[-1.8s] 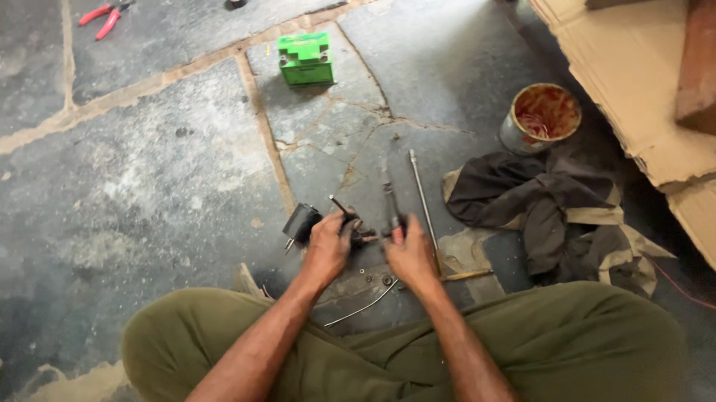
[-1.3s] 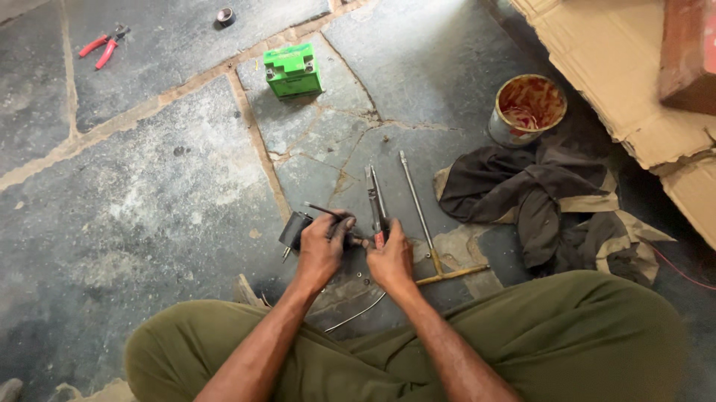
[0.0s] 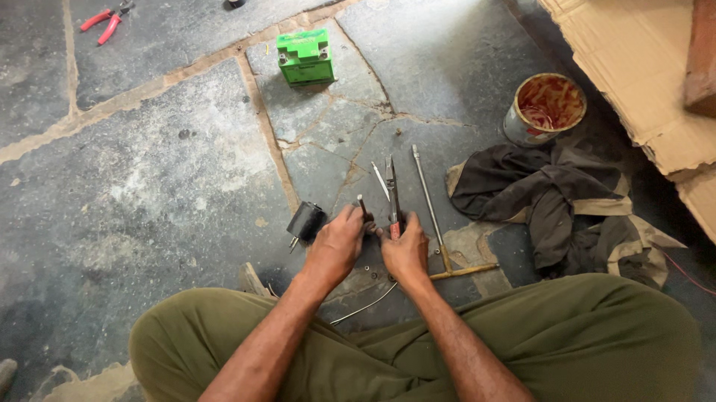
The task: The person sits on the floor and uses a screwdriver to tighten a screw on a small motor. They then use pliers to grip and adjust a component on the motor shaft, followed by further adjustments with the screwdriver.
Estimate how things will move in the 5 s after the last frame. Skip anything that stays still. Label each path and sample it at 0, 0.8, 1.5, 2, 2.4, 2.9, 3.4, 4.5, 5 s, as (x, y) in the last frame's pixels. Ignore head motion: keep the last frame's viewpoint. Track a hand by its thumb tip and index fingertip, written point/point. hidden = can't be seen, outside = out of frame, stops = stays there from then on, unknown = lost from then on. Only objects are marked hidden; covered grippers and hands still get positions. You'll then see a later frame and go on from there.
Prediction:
large combination pliers with red grip: (393, 198) (379, 220) (382, 210) (388, 218) (381, 215) (408, 203) (391, 205) (384, 205) (433, 162)
thin dark metal punch rod: (362, 207) (365, 213) (368, 219) (360, 216) (353, 214) (345, 210) (345, 216) (355, 215) (359, 214)
right hand: (379, 231)/(398, 218) (406, 257)/(399, 206) (414, 251)/(411, 203) (416, 255)/(410, 201) (410, 257)/(405, 206) (396, 237)/(411, 223) (378, 241)/(392, 233) (374, 239)/(388, 232) (431, 213)/(459, 172)

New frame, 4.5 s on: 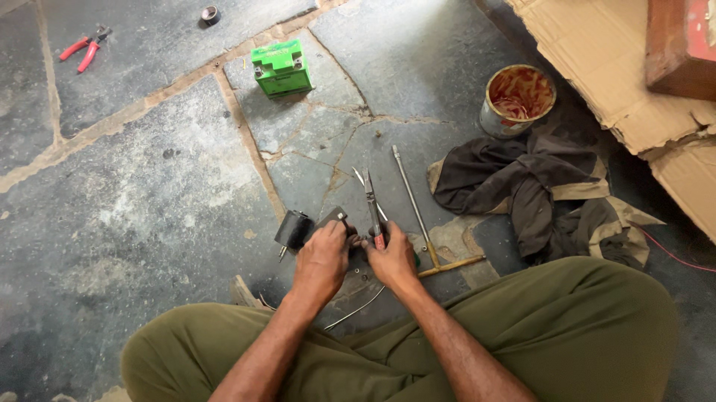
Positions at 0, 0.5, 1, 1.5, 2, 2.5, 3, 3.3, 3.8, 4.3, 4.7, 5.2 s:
large combination pliers with red grip: (373, 209) (407, 166) (396, 196) (394, 193) (365, 210) (369, 205) (369, 205) (394, 171) (383, 187) (362, 202) (386, 193) (357, 210)
thin dark metal punch rod: (342, 221) (346, 220) (349, 219) (336, 218) (320, 209) (327, 211) (342, 217) stops
left hand: (346, 240)/(347, 234) (345, 239)/(347, 232) (344, 240)/(347, 232) (342, 237)/(344, 231) (343, 225)/(339, 221) (346, 231)/(343, 227) (340, 241)/(343, 228) (341, 241)/(343, 227) stops
right hand: (365, 243)/(379, 235) (410, 216)/(432, 175) (413, 241)/(427, 186) (392, 232)/(407, 207) (367, 243)/(380, 228) (366, 240)/(378, 228) (365, 235)/(379, 219) (399, 217)/(416, 176) (407, 236)/(407, 179) (398, 238)/(389, 184) (393, 234)/(399, 184) (393, 246)/(384, 191)

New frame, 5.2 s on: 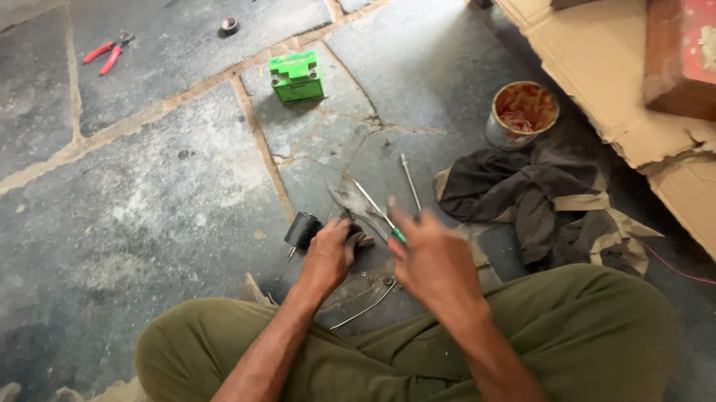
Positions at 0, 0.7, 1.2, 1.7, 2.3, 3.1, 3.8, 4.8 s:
large combination pliers with red grip: (367, 209) (395, 194) (373, 209) (385, 207) (385, 206) (385, 203) (364, 216) (386, 206)
thin dark metal punch rod: (350, 213) (346, 212) (347, 216) (347, 221) (355, 221) (361, 223) hidden (336, 205)
left hand: (353, 239)/(353, 227) (355, 238)/(354, 230) (358, 247)/(370, 238) (361, 233)/(363, 225) (359, 236)/(363, 225) (359, 238)/(364, 231) (356, 241)/(358, 234) (356, 231)/(357, 224)
right hand: (400, 243)/(393, 191) (398, 228)/(409, 207) (384, 244)/(386, 236) (377, 241)/(386, 235) (377, 241)/(385, 237) (419, 241)/(413, 190) (402, 250)/(393, 205) (375, 242)/(384, 229)

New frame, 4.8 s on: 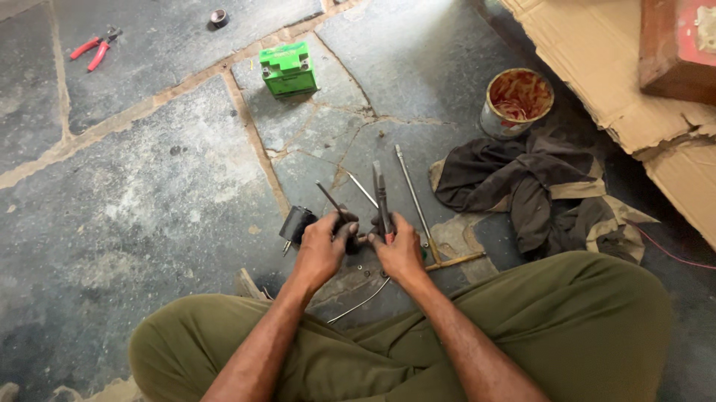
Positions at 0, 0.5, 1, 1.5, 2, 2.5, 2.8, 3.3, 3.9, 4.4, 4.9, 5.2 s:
large combination pliers with red grip: (381, 199) (386, 198) (386, 201) (389, 199) (416, 187) (412, 186) (399, 188) (404, 191) (409, 196) (406, 204) stops
thin dark metal punch rod: (330, 199) (338, 205) (349, 209) (364, 214) (368, 215) (357, 212) (361, 218) (343, 222) (357, 205) hidden hidden hidden
small black solenoid with copper studs: (355, 240) (357, 232) (362, 232) (368, 231) (369, 232) (366, 237) (370, 239) (362, 236) (363, 231) (346, 213) (320, 211) (319, 207)
left hand: (351, 224)/(352, 218) (354, 223)/(356, 214) (358, 227)/(360, 217) (359, 232)/(361, 223) (362, 231)/(364, 226) (358, 234)/(363, 222) (368, 232)/(368, 225) (344, 216)/(333, 223) (369, 254)/(357, 213) (375, 235)/(353, 197) (343, 232)/(333, 187) (337, 222)/(315, 191)
right hand: (370, 235)/(379, 222) (372, 235)/(381, 220) (373, 235)/(380, 220) (376, 231)/(388, 222) (420, 215)/(426, 167) (431, 220)/(439, 171) (422, 222)/(424, 173) (398, 217)/(416, 207) (422, 238)/(428, 212) (416, 246)/(418, 207) (389, 261)/(376, 245) (394, 264)/(382, 247)

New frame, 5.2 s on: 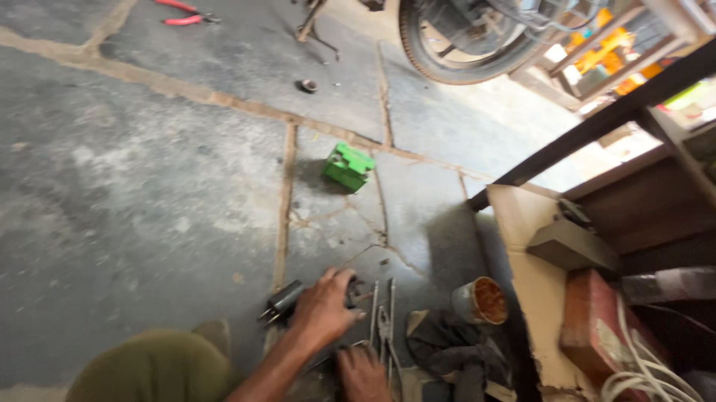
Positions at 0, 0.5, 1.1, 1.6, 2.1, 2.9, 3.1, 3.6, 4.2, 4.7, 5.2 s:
thin dark metal punch rod: hidden hidden hidden (426, 323) (416, 321) (410, 324) (411, 322) (400, 323) (378, 288) (376, 279) (371, 274)
small black solenoid with copper studs: (356, 294) (357, 303) (357, 317) (372, 310) (372, 310) (375, 318) (381, 319) (393, 330) (380, 314) (379, 314) (366, 320)
left hand: (363, 317)/(354, 274) (348, 319)/(357, 282) (342, 331)/(358, 304) (375, 329)/(372, 298) (373, 329)/(371, 301) (371, 333)/(376, 304) (371, 336)/(383, 307) (379, 331)/(394, 322) (376, 304)/(377, 297) (377, 304)/(374, 298) (375, 304)/(370, 298)
right hand: (344, 373)/(341, 348) (340, 369)/(338, 357) (409, 368)/(408, 352) (431, 335)/(431, 326) (422, 330)/(421, 324) (414, 329)/(421, 329) (414, 331)/(422, 329) (414, 339)/(417, 324) (402, 357)/(412, 339) (403, 354)/(414, 337) (364, 327)/(369, 325)

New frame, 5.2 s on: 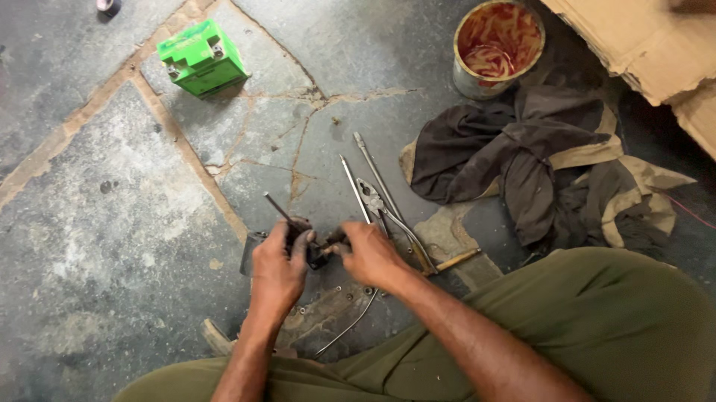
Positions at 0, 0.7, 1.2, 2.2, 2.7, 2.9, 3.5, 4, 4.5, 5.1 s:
large combination pliers with red grip: (379, 209) (379, 209) (379, 209) (379, 189) (348, 149) (316, 221) (327, 182) (343, 166) (331, 180) (319, 214)
thin dark metal punch rod: (279, 209) (296, 208) (313, 210) (312, 215) (314, 213) (314, 213) (313, 214) (315, 213) (316, 212) (311, 220)
small black solenoid with copper studs: (317, 250) (322, 238) (328, 238) (322, 239) stops
left hand: (307, 233)/(302, 228) (313, 230)/(311, 219) (317, 231)/(317, 218) (314, 233)/(313, 218) (311, 235)/(312, 219) (316, 236)/(314, 221) (314, 235)/(313, 223) stops
right hand: (333, 249)/(344, 238) (340, 235)/(341, 227) (341, 237)/(343, 229) (398, 239)/(403, 206) (374, 234)/(372, 162) (354, 269)/(321, 196) (366, 251)/(349, 179) (374, 249)/(364, 172) (361, 260)/(341, 184) (350, 263)/(328, 194)

